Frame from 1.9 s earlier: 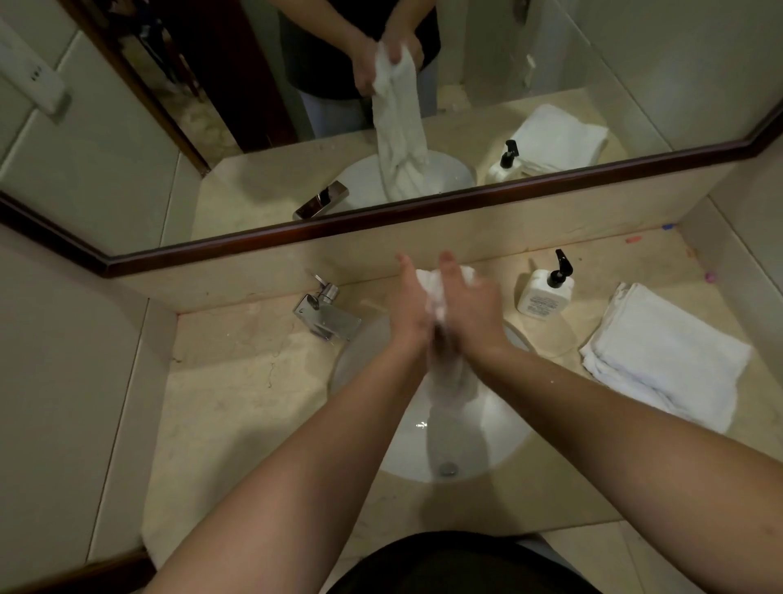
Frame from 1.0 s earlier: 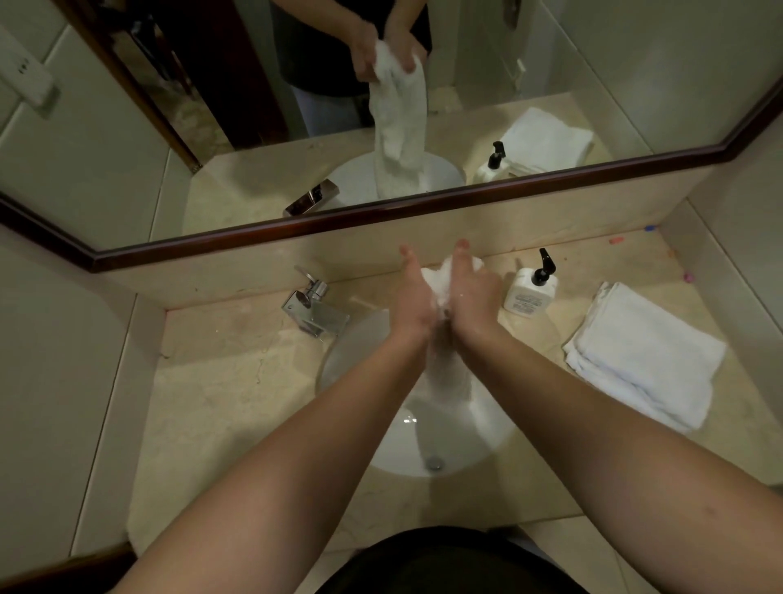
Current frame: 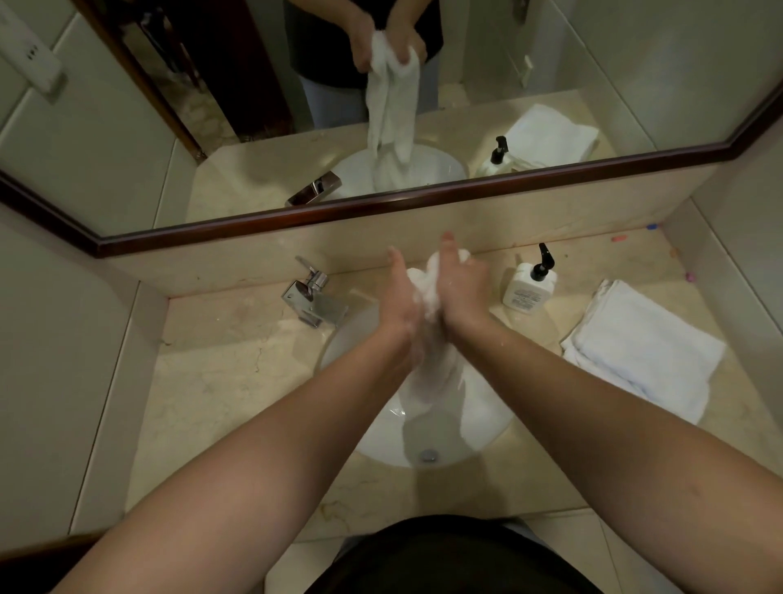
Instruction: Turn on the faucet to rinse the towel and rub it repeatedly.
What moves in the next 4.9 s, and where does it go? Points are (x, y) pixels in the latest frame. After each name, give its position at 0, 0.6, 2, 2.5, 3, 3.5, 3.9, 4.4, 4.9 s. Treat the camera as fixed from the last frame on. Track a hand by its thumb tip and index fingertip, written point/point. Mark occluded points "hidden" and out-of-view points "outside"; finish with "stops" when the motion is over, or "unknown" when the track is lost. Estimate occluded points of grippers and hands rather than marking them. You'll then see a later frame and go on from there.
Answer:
wet white towel with red flower emblem: (431, 337) (424, 348) (400, 339) (414, 361) (405, 360) (408, 376) (417, 374) (425, 368) (425, 367)
left hand: (393, 248)/(453, 279) (373, 252)/(429, 272) (361, 254)/(413, 286) (382, 272)/(425, 320) (367, 284)/(401, 320) (387, 368)/(375, 360) (392, 349)/(378, 346) (400, 329)/(402, 345) (401, 355)/(401, 371)
right hand: (441, 227)/(427, 265) (422, 251)/(412, 290) (411, 266)/(394, 301) (430, 276)/(410, 308) (420, 274)/(412, 315) (434, 362)/(467, 360) (438, 354)/(454, 350) (438, 340)/(450, 342) (455, 354)/(457, 366)

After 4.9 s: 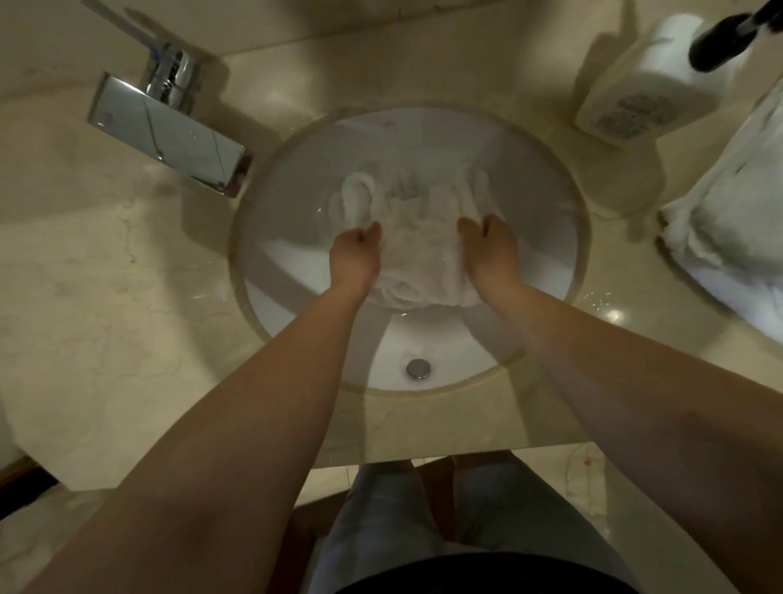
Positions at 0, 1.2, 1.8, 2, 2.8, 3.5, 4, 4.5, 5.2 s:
wet white towel with red flower emblem: (416, 242) (357, 368) (298, 290) (305, 310) (383, 279) (429, 289) (500, 236) (397, 163) (492, 286)

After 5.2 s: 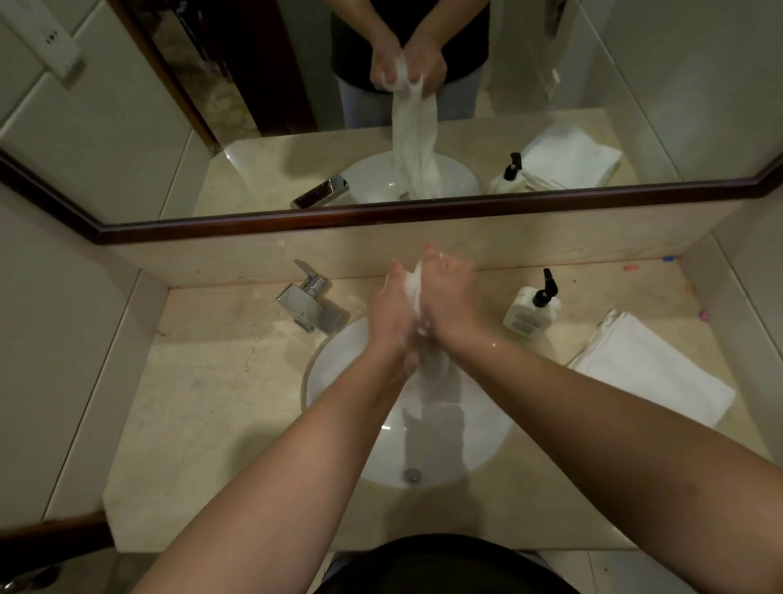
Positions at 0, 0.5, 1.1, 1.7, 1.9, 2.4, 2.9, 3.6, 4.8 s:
wet white towel with red flower emblem: (428, 349) (386, 325) (352, 335) (335, 406) (350, 391) (388, 395) (412, 388) (415, 380) (373, 352)
left hand: (396, 264)/(430, 286) (381, 267)/(411, 293) (352, 274)/(383, 303) (347, 293)/(373, 328) (342, 302)/(365, 328) (373, 384)/(363, 364) (394, 356)/(375, 349) (394, 363)/(391, 373) (344, 269)/(364, 278)
right hand: (426, 249)/(417, 288) (404, 272)/(390, 311) (376, 281)/(355, 315) (367, 306)/(344, 348) (389, 305)/(371, 344) (419, 366)/(432, 367) (436, 363)/(449, 359) (446, 366)/(446, 375) (400, 268)/(395, 283)

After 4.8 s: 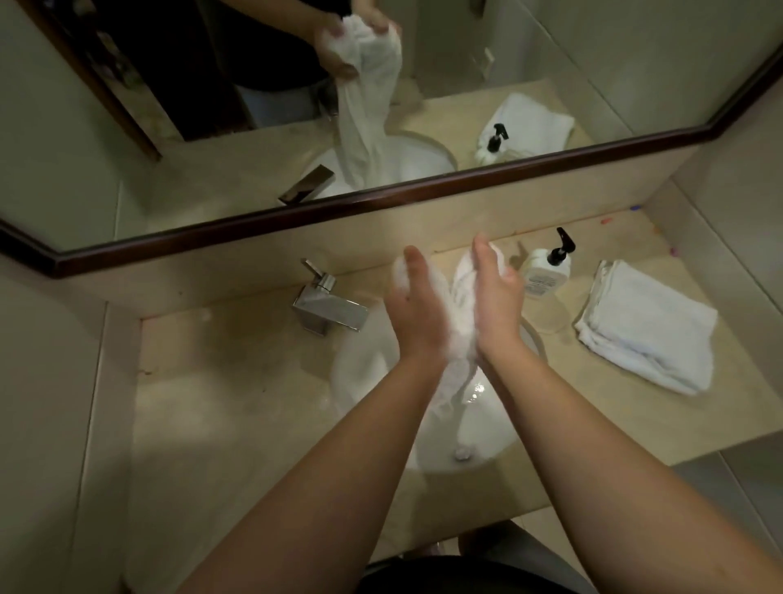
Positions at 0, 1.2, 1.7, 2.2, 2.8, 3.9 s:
wet white towel with red flower emblem: (458, 328) (487, 339) (509, 328) (513, 356) (503, 365) (457, 361)
left hand: (410, 248)/(431, 254) (452, 239)/(474, 267) (462, 234)/(501, 266) (457, 243)/(487, 266) (451, 251)/(478, 273) (430, 330)/(416, 354)
right hand: (472, 236)/(468, 253) (480, 233)/(469, 278) (481, 232)/(479, 275) (493, 244)/(498, 287) (491, 258)/(497, 303) (477, 342)/(489, 339)

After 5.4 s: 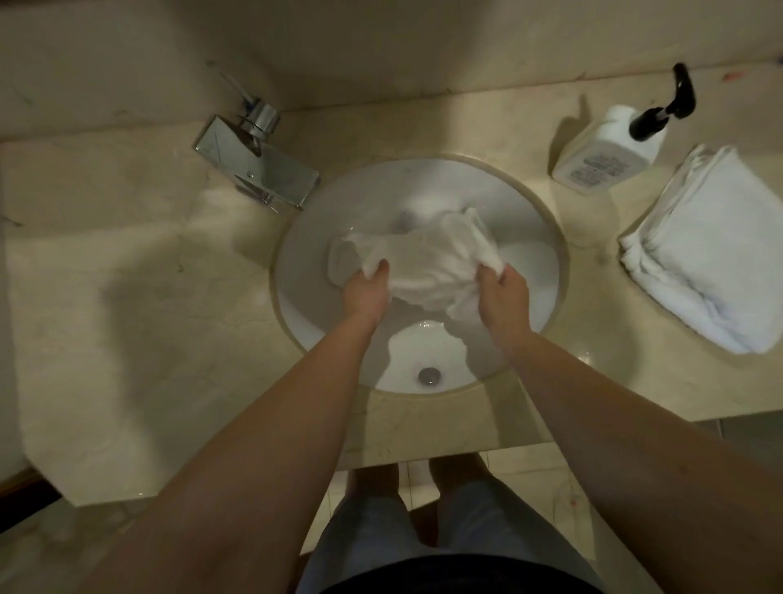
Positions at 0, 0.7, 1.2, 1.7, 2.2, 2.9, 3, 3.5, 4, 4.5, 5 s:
wet white towel with red flower emblem: (428, 263) (470, 269) (545, 178) (559, 106) (522, 234) (516, 269) (535, 251) (500, 248) (528, 236) (514, 246) (516, 250)
left hand: (380, 258)/(372, 268) (407, 184)/(383, 224) (415, 31)/(446, 93) (542, 9)/(543, 62) outside/(499, 91) (483, 45)/(504, 122) (500, 67)/(517, 138) (445, 65)/(495, 127) (461, 82)/(503, 142) (467, 76)/(508, 141) (426, 87)/(476, 144)
right hand: (488, 265)/(479, 269) (538, 214)/(537, 209) outside outside/(549, 57) (551, 29)/(514, 108) (591, 11)/(528, 153) (577, 5)/(535, 124) (528, 68)/(501, 149) (563, 59)/(529, 133) (568, 84)/(538, 163) (572, 57)/(514, 150)

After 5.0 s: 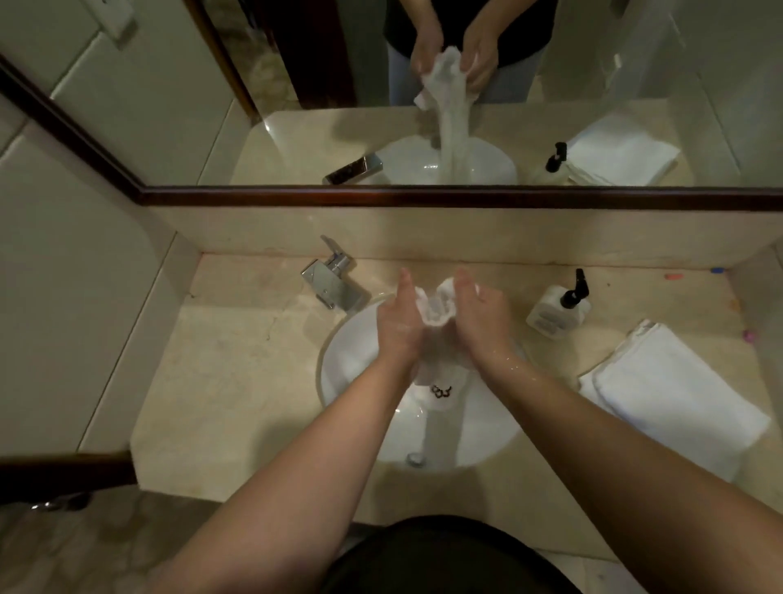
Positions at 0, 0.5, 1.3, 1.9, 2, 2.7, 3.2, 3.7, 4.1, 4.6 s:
wet white towel with red flower emblem: (440, 349) (387, 354) (316, 325) (292, 314) (290, 314) (320, 318) (365, 329) (426, 336) (434, 344) (452, 357)
chrome faucet lever handle: (334, 250) (334, 250) (319, 244) (336, 248) stops
left hand: (402, 270)/(426, 295) (374, 308)/(366, 327) (295, 307)/(288, 310) (288, 305)/(288, 305) (290, 304)/(281, 302) (301, 325)/(313, 299) (363, 288)/(361, 293) (432, 257)/(420, 269) (420, 258)/(419, 288) (451, 259)/(444, 282)
right hand: (462, 267)/(442, 300) (397, 263)/(374, 310) (310, 247)/(315, 274) (328, 231)/(345, 253) (334, 227)/(350, 245) (329, 261)/(322, 294) (381, 258)/(374, 276) (460, 274)/(445, 304) (447, 269)/(444, 282) (473, 266)/(454, 298)

